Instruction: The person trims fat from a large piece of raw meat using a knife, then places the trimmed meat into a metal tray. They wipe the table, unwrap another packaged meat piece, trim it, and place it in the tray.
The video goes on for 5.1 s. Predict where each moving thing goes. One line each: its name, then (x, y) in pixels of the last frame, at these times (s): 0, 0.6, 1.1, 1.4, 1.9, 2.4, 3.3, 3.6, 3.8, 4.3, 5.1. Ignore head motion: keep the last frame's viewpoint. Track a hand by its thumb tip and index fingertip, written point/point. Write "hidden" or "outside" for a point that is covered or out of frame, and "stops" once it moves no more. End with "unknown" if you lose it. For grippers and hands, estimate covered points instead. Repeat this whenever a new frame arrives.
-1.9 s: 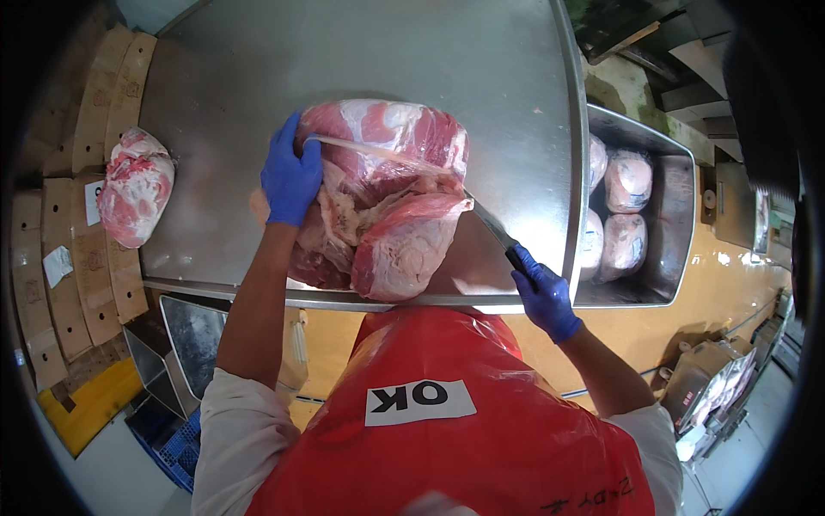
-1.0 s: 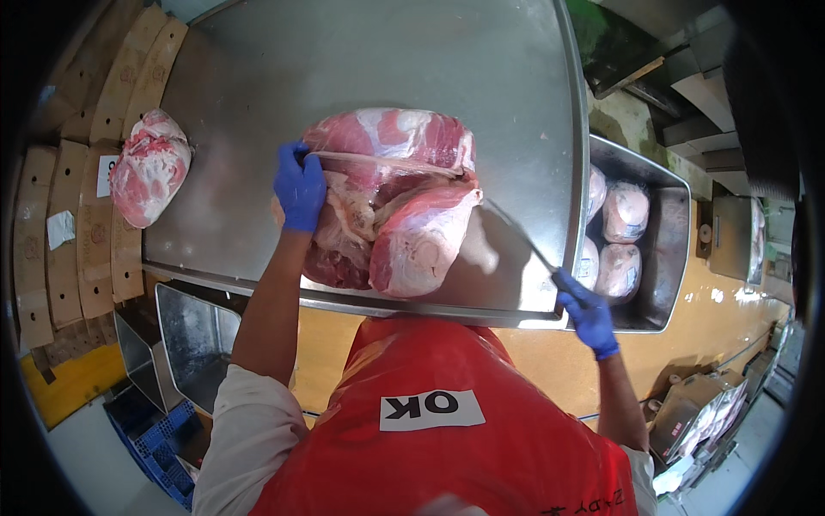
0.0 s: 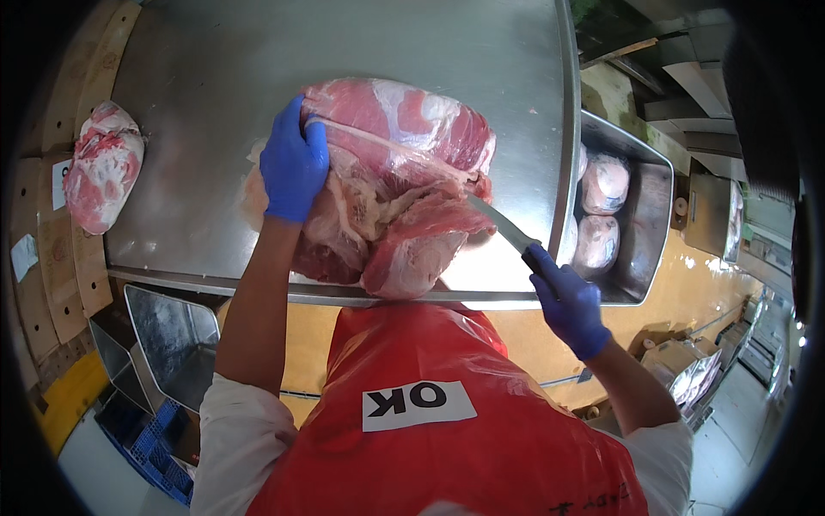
large raw red meat cut: (391, 184) (387, 177) (389, 185) (396, 179) (399, 178) (402, 155) (421, 174) (435, 174) (443, 174) (415, 177) (415, 177)
black-handled knife: (522, 244) (491, 234) (542, 246) (562, 205) (537, 184) (529, 208) (512, 231) (530, 256) (530, 259) stops
crumpled clear plastic wrap: (338, 193) (320, 175) (326, 187) (335, 174) (339, 187) (339, 166) (309, 158) (328, 138) (334, 131) (331, 150) (331, 163)
left hand: (312, 120)/(299, 99) (276, 110)/(282, 98) (277, 128)/(282, 118) (298, 109)/(303, 101) (317, 110)/(323, 101) (303, 94)/(315, 85) (434, 163)/(436, 110) (441, 150)/(441, 133) (437, 135)/(435, 120) (363, 111)/(382, 111) (345, 127)/(345, 113)
right hand: (535, 280)/(534, 248) (496, 266)/(506, 241) (548, 284)/(554, 256) (597, 243)/(589, 211) (572, 210)/(563, 187) (549, 248)/(547, 216) (528, 274)/(534, 242) (548, 297)/(549, 264) (545, 301)/(548, 267) (544, 305)/(549, 272) (560, 301)/(549, 269)

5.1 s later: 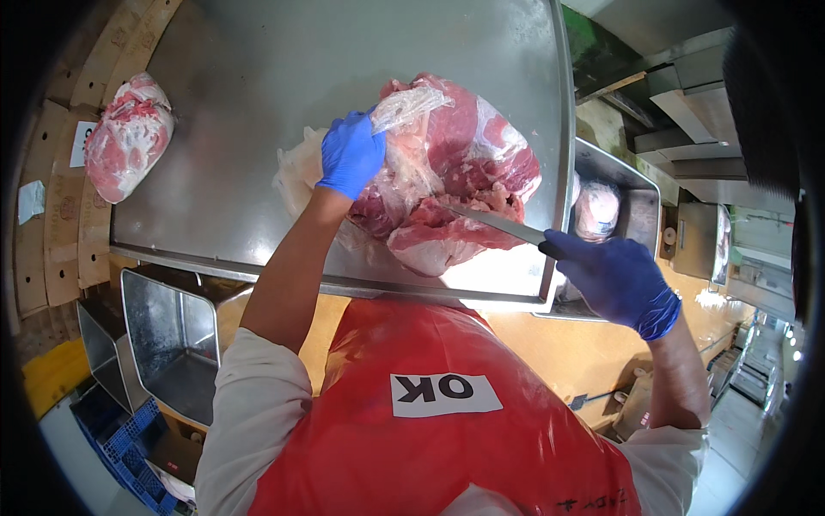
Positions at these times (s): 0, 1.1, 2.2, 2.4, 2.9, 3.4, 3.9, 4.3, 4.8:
black-handled knife: (534, 236) (504, 237) (489, 238) (491, 239) (489, 234) (484, 236) (489, 235) stops
crumpled clear plastic wrap: (361, 157) (370, 163) (357, 137) (352, 140) (340, 156) (318, 188) (312, 190) stops
left hand: (378, 127)/(377, 116) (379, 128)/(374, 129) (339, 100)/(340, 111) (327, 104)/(329, 114) (303, 124)/(316, 122) (318, 164)/(289, 145) (381, 204)/(382, 190) (392, 171)/(391, 176) (410, 153)/(410, 151)
right hand: (562, 267)/(551, 242) (529, 272)/(518, 239) (500, 274)/(501, 246) (499, 273)/(501, 246) (496, 268)/(500, 242) (494, 269)/(499, 244) (497, 264)/(501, 237) (502, 260)/(503, 234) (505, 263)/(507, 238)

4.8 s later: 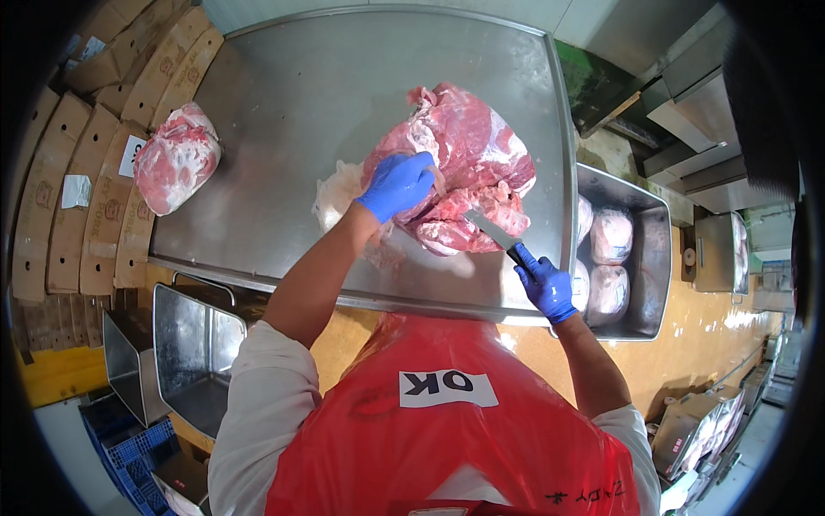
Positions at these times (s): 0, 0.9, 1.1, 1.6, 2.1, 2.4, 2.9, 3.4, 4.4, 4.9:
large raw red meat cut: (452, 168) (452, 168) (452, 168) (463, 179) (468, 183) (468, 172) (445, 173) (444, 174) (421, 178) (427, 185)
black-handled knife: (504, 240) (515, 237) (528, 248) (549, 247) (542, 247) (546, 257) stops
left hand: (429, 171)/(429, 171) (311, 187)/(301, 181) (313, 195)/(289, 186) (471, 245)/(471, 204) (474, 187)/(457, 157) (457, 175)/(447, 141) (457, 169)/(444, 141) (447, 166)/(420, 141) (364, 147)/(376, 159) (380, 147)/(390, 154)
right hand: (519, 270)/(518, 245) (532, 267)/(529, 241) (548, 280)/(548, 251) (545, 269)/(559, 259) (535, 260)/(550, 243) (490, 220)/(502, 184) (467, 206)/(472, 166) (485, 162)/(490, 131) (459, 217)/(494, 201) (469, 217)/(498, 217)

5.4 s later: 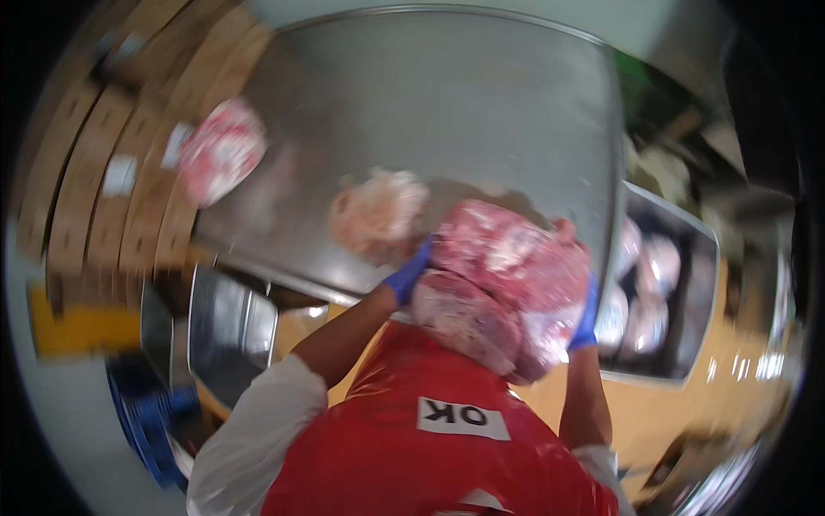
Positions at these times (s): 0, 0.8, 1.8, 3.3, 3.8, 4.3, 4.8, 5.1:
large raw red meat cut: (503, 286) (490, 260) (283, 348) hidden hidden hidden hidden hidden
crumpled clear plastic wrap: (379, 215) (379, 215) (379, 215) (483, 173) (507, 177) (649, 465) outside outside
left hand: (430, 240)/(455, 257) (378, 270)/(415, 256) (307, 366)/(303, 372) (528, 219)/(530, 150) (568, 189)/(568, 171) (655, 509)/(654, 509) outside (582, 475)/(596, 458)
right hand: (571, 269)/(566, 254) (530, 231)/(521, 206) (414, 304)/(417, 287) (569, 439)/(563, 440) (488, 472)/(480, 465) (529, 503)/(532, 496) (439, 489)/(430, 481) (440, 476)/(431, 469)

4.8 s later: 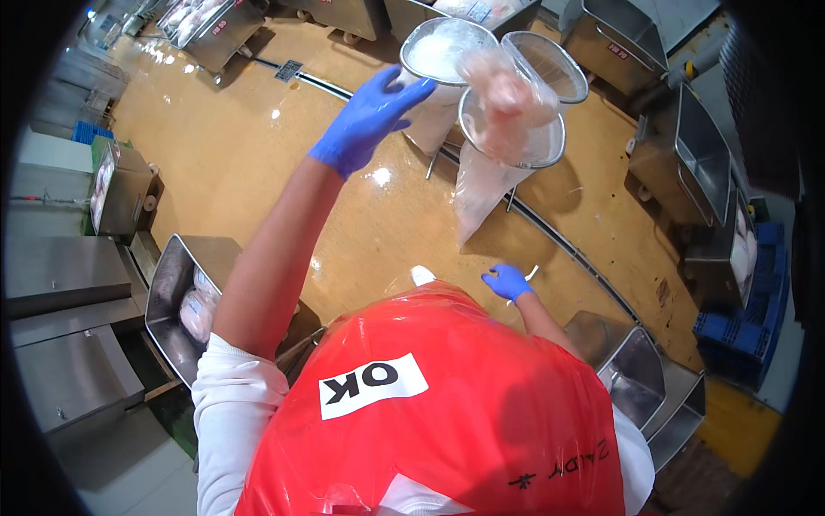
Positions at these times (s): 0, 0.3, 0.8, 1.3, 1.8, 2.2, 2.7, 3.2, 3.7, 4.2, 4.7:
crumpled clear plastic wrap: (507, 101) (489, 142) hidden hidden hidden hidden hidden hidden hidden hidden hidden
plastic-wrapped meat with label: (234, 331) (234, 331) (234, 331) (234, 331) (234, 331) (234, 331) (252, 327) (266, 320) (266, 321) (254, 327) (208, 339)
left hand: (417, 88)/(398, 79) (302, 263)/(289, 261) (323, 348)/(319, 355) (261, 322)/(263, 324) (266, 340)/(273, 347) (278, 324)/(290, 329) (317, 318)/(326, 308) (334, 300)/(330, 294) (330, 296)/(325, 291) (324, 303)/(320, 297) (271, 317)/(269, 309)
right hand: (481, 277)/(490, 271) (476, 278)/(485, 274) (405, 196)/(412, 187) (318, 204)/(326, 191) (215, 265)/(219, 258) (250, 284)/(254, 280) (254, 306)/(255, 304) (268, 321)/(272, 312) (268, 323)/(276, 311) (252, 324)/(260, 315) (195, 320)/(201, 316)

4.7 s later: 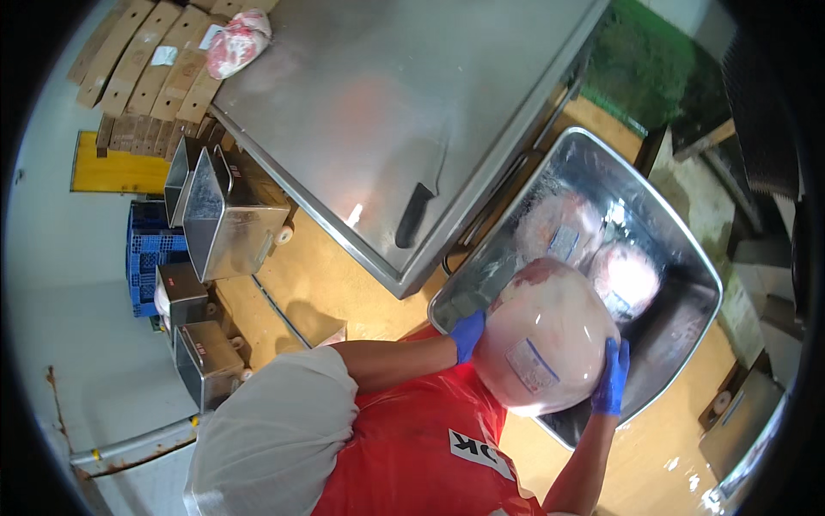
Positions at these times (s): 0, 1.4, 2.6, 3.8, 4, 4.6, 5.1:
black-handled knife: (427, 186) (427, 186) (427, 186) (427, 186) (451, 192) (365, 44) (333, 48)
plastic-wrapped meat with label: (544, 338) (220, 145) (230, 151) (258, 112) stops
left hand: (486, 310)/(500, 315) (228, 148)/(243, 139) (195, 158)/(207, 153) (250, 102)/(239, 87) (249, 103)/(239, 89) (247, 106)/(236, 93) (242, 107)/(233, 97)
right hand: (609, 341)/(608, 334) (225, 190)/(228, 138) (258, 195)/(240, 178) (358, 175)/(370, 160) (433, 222)/(451, 226) (372, 59)/(383, 53) (323, 139)/(328, 120)

